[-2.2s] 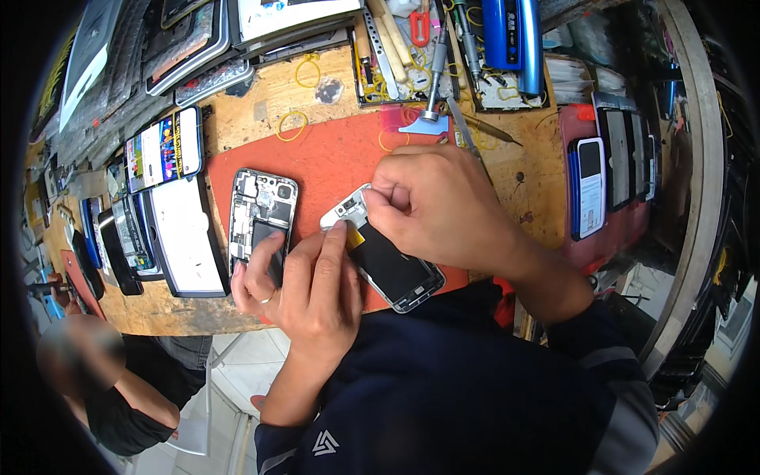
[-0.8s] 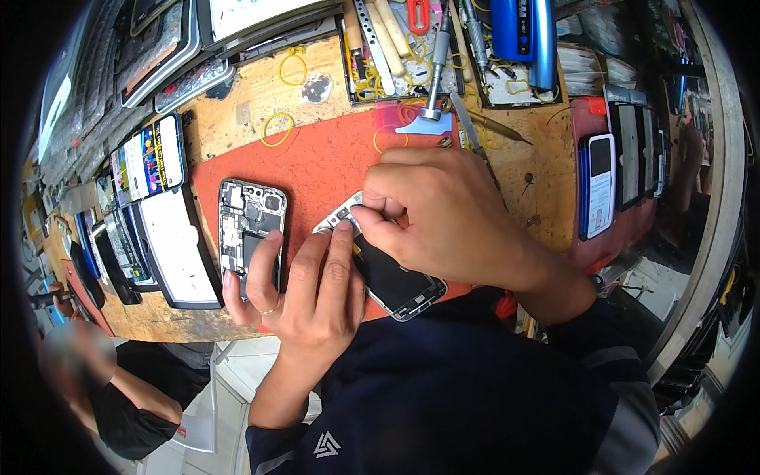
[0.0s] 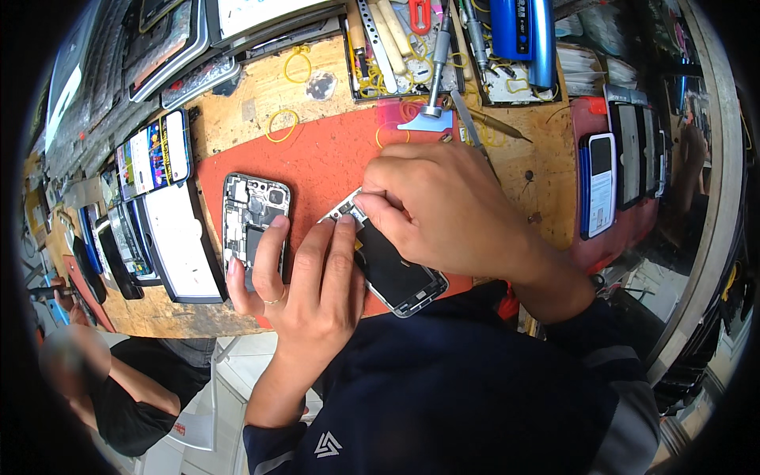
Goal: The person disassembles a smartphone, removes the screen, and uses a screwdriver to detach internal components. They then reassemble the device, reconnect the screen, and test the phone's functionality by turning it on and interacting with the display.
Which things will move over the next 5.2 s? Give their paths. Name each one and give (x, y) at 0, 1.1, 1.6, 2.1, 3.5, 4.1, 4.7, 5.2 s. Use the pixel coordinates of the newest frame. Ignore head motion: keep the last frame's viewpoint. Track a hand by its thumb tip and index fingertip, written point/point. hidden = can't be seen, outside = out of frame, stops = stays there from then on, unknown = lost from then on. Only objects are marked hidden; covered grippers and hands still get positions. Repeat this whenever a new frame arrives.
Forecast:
small black sensor flex cable: (348, 209) (347, 209) (358, 177) (355, 177) (349, 210) stops
left hand: (342, 254)/(341, 226) (340, 257)/(341, 229) (346, 247)/(343, 220) (338, 244)/(340, 218) (335, 253)/(333, 239) (341, 251)/(343, 225) (341, 252)/(341, 225) (344, 254)/(349, 224)
right hand: (367, 196)/(389, 196) (367, 200)/(391, 198) (371, 170)/(390, 178) (369, 169)/(387, 177) (375, 197)/(406, 202) (372, 201)/(398, 205) (371, 201)/(395, 201) (374, 200)/(393, 199)

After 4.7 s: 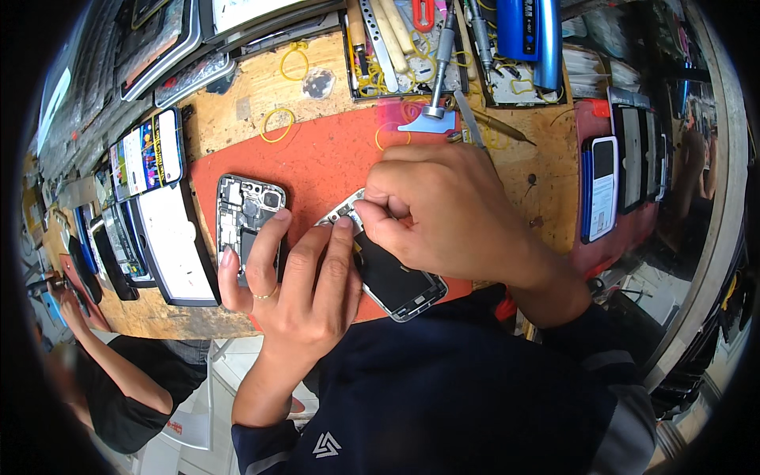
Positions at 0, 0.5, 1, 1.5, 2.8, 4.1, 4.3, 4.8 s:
left hand: (339, 255)/(338, 227) (342, 257)/(347, 226) (341, 256)/(341, 227) (340, 259)/(341, 232) (345, 256)/(353, 223) (341, 269)/(345, 249) (341, 259)/(354, 220) (344, 252)/(351, 224)
right hand: (369, 203)/(395, 204) (373, 203)/(393, 202) (368, 204)/(389, 199) (366, 202)/(387, 197) (398, 176)/(397, 171) (405, 223)/(382, 208) (409, 203)/(389, 186) (406, 207)/(392, 196)

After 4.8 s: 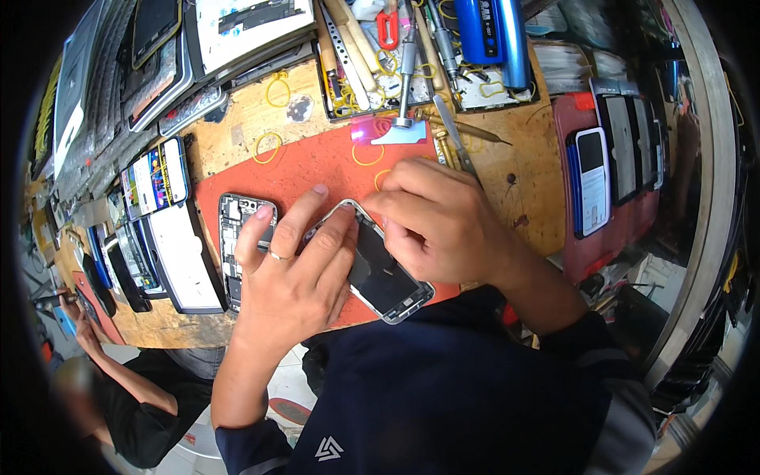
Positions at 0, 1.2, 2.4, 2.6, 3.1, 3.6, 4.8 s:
left hand: (337, 261)/(342, 235) (333, 255)/(339, 220) (321, 272)/(344, 224) (317, 276)/(345, 224) (317, 277)/(343, 223) (336, 266)/(337, 226) (337, 265)/(334, 236)
right hand: (390, 215)/(374, 206) (398, 203)/(367, 194) (392, 219)/(366, 203) (392, 219)/(363, 202) (375, 233)/(356, 212) (375, 234)/(366, 219) (385, 208)/(364, 203)

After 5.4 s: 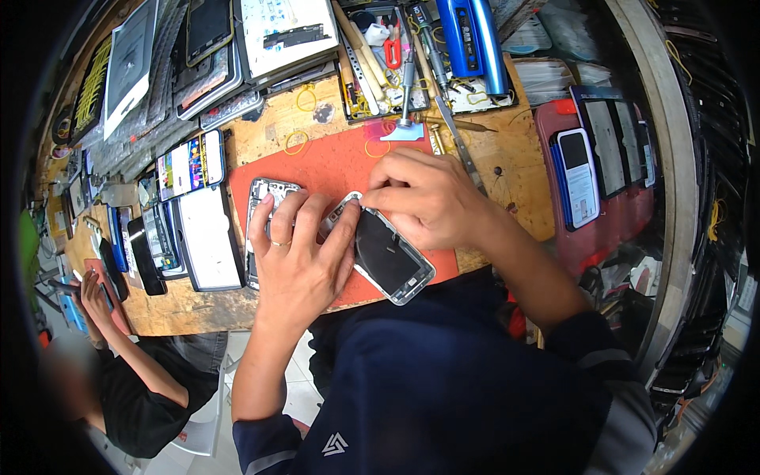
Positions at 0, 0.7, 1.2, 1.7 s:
left hand: (342, 238)/(351, 208) (283, 244)/(276, 238) (235, 295)/(234, 295) (215, 275)/(211, 273)
right hand: (387, 207)/(382, 205) (416, 179)/(384, 176) (361, 251)/(352, 215) (368, 242)/(352, 215)

